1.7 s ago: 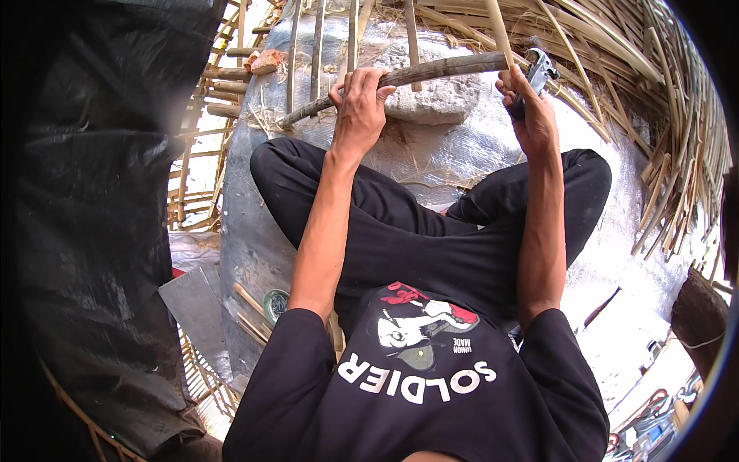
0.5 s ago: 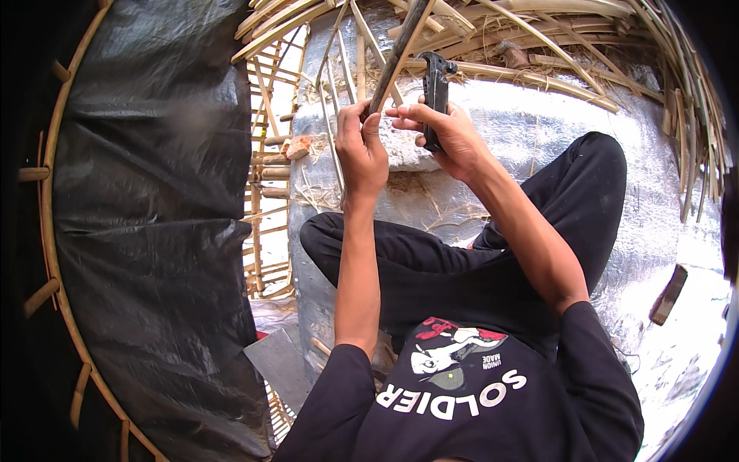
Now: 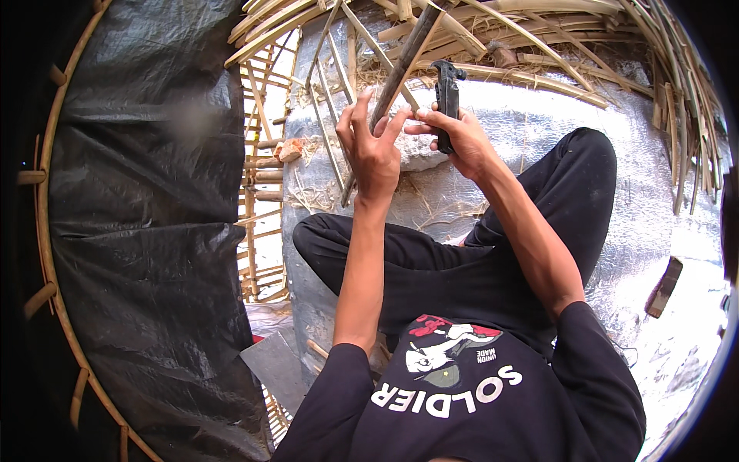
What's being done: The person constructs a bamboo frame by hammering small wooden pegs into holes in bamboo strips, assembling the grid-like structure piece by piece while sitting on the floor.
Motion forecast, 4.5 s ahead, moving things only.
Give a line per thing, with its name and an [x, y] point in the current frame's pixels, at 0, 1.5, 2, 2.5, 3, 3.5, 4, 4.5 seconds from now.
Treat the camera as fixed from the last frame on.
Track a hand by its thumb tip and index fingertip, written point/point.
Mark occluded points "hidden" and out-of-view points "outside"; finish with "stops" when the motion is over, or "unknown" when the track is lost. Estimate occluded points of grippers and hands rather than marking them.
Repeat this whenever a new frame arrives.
ladder-like bamboo frame: [367, 64] [277, 58] [243, 136] [292, 176] [340, 144] [352, 143] [344, 152] [343, 153]
black multi-tool claw hammer: [447, 104] [427, 108] [424, 125] [435, 123] [465, 87] [435, 146] stops
left hand: [381, 129]/[401, 108] [249, 114]/[234, 122] [196, 190]/[189, 178] [277, 251]/[287, 221] [496, 257]/[496, 230] [413, 164]/[406, 153] [422, 163]/[413, 155] [426, 162]/[412, 152]
right hand: [424, 112]/[427, 114] [413, 121]/[417, 127] [410, 142]/[416, 141] [425, 120]/[430, 131] [460, 103]/[473, 111] [437, 160]/[437, 134] [439, 160]/[431, 135] [436, 157]/[424, 137]

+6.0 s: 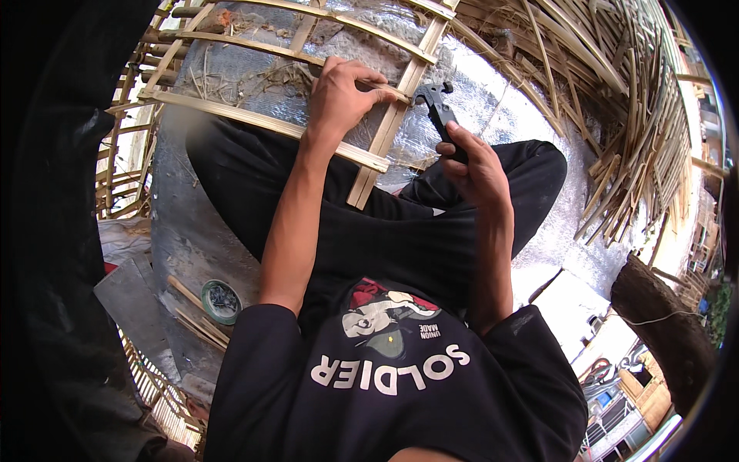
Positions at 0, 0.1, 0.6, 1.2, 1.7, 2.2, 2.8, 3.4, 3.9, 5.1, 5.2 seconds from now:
black multi-tool claw hammer: [443, 120] [440, 116] [434, 91] [459, 84] [441, 108] [439, 108] [462, 101] [443, 126] [455, 119] [501, 94] [485, 94]
left hand: [390, 96]/[379, 78] [390, 96]/[379, 79] [390, 97]/[379, 80] [392, 98]/[381, 80] [390, 95]/[379, 77] [391, 95]/[378, 76] [406, 100]/[391, 82] [402, 97]/[392, 79] [402, 100]/[391, 80] [395, 103]/[389, 84] [394, 103]/[387, 84]
right hand: [450, 124]/[439, 127] [442, 130]/[436, 125] [438, 103]/[443, 90] [461, 102]/[464, 96] [441, 124]/[448, 119] [441, 123]/[449, 123] [478, 99]/[475, 115] [445, 145]/[447, 139] [457, 141]/[463, 124] [484, 107]/[485, 109] [480, 110]/[477, 120]

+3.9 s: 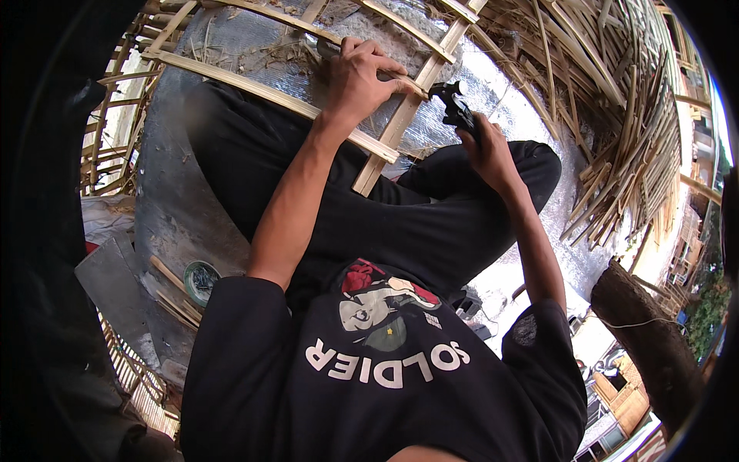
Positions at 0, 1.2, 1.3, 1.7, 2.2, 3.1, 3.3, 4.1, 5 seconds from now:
ladder-like bamboo frame: [314, 25] [327, 26] [324, 25] [323, 27] [342, 30] [341, 15] [350, 19] [364, 13] [370, 19]
black multi-tool claw hammer: [458, 113] [507, 94] [491, 92] [458, 134] [483, 142] [507, 96] [511, 112] [494, 110] [499, 124]
left hand: [410, 89]/[401, 68] [403, 91]/[398, 71] [402, 91]/[397, 72] [403, 88]/[398, 71] [427, 97]/[418, 78] [426, 84]/[414, 59] [420, 93]/[409, 67] [416, 91]/[403, 63] [416, 90]/[402, 62]
right hand: [458, 134]/[465, 119] [489, 104]/[489, 107] [485, 107]/[481, 116] [469, 132]/[465, 163] [503, 144]/[486, 155] [507, 103]/[496, 97] [477, 107]/[484, 88] [470, 111]/[479, 97] [519, 116]/[481, 104]

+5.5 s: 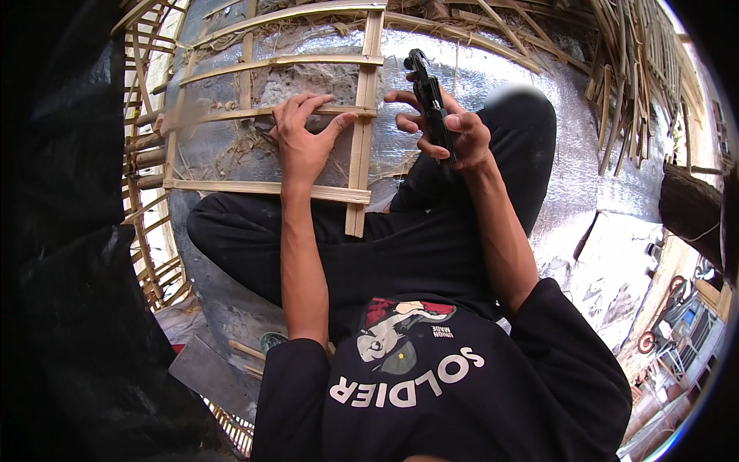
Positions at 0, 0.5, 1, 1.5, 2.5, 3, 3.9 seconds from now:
black multi-tool claw hammer: [432, 106] [441, 107] [435, 107] [444, 104] [444, 105] [415, 96] [428, 93]
right hand: [451, 119]/[410, 76] [485, 124]/[412, 75] [463, 106]/[404, 81] [459, 78]/[420, 90] [458, 76]/[419, 97] [413, 107]/[414, 84] [439, 79]/[423, 75]

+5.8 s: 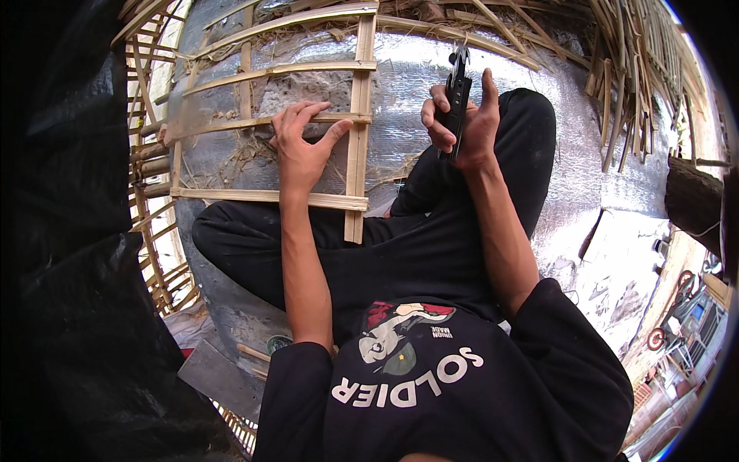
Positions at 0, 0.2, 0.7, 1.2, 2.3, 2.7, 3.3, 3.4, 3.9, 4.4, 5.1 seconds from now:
ladder-like bamboo frame: [273, 95] [273, 94] [273, 92] [274, 93] [271, 93] [270, 96] [266, 93] [267, 93] [263, 92] [250, 98] [269, 92]
black multi-tool claw hammer: [456, 100] [464, 103] [467, 106] [463, 103] [414, 122] [429, 113] [415, 108] [409, 113] [398, 114] [401, 118] [408, 113]
right hand: [476, 76]/[448, 104] [475, 76]/[459, 115] [481, 81]/[463, 111] [477, 80]/[459, 96] [417, 110]/[394, 110] [432, 82]/[414, 112] [394, 104]/[404, 125] [387, 115]/[399, 128] [375, 115]/[384, 127] [383, 109]/[389, 122] [384, 104]/[388, 116]

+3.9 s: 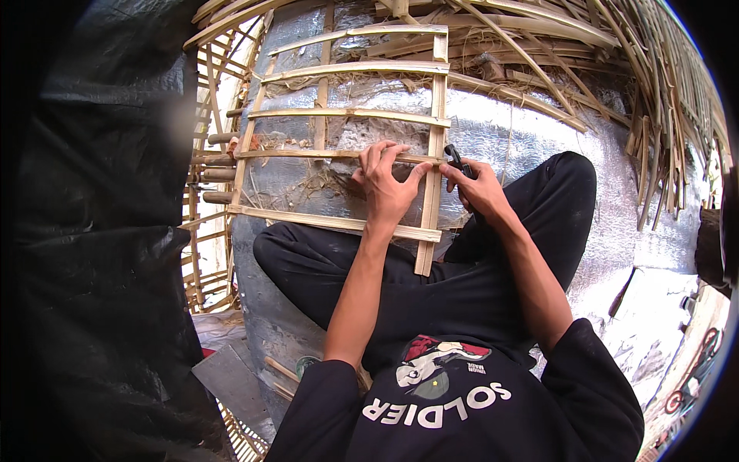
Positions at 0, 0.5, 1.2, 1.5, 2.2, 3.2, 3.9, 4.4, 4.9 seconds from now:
ladder-like bamboo frame: [343, 132] [331, 135] [349, 133] [350, 132] [347, 133] [333, 135] [352, 127] [344, 104] [352, 110]
black multi-tool claw hammer: [462, 171] [463, 175] [470, 171] [467, 166] [462, 158] [472, 168] [465, 165] [494, 144] [496, 151]
left hand: [427, 167]/[406, 152] [437, 236]/[418, 169] [438, 211]/[412, 159] [442, 183]/[419, 186] [443, 181]/[427, 183] [279, 174]/[247, 180] [258, 169]/[250, 175] [240, 153]/[238, 168] [240, 149]/[239, 162]
right hand: [442, 169]/[447, 181] [449, 165]/[453, 177] [451, 160]/[452, 171] [449, 159]/[449, 172] [441, 156]/[444, 164] [460, 150]/[461, 159] [456, 158]/[455, 164] [485, 133]/[481, 146] [488, 129]/[484, 146]

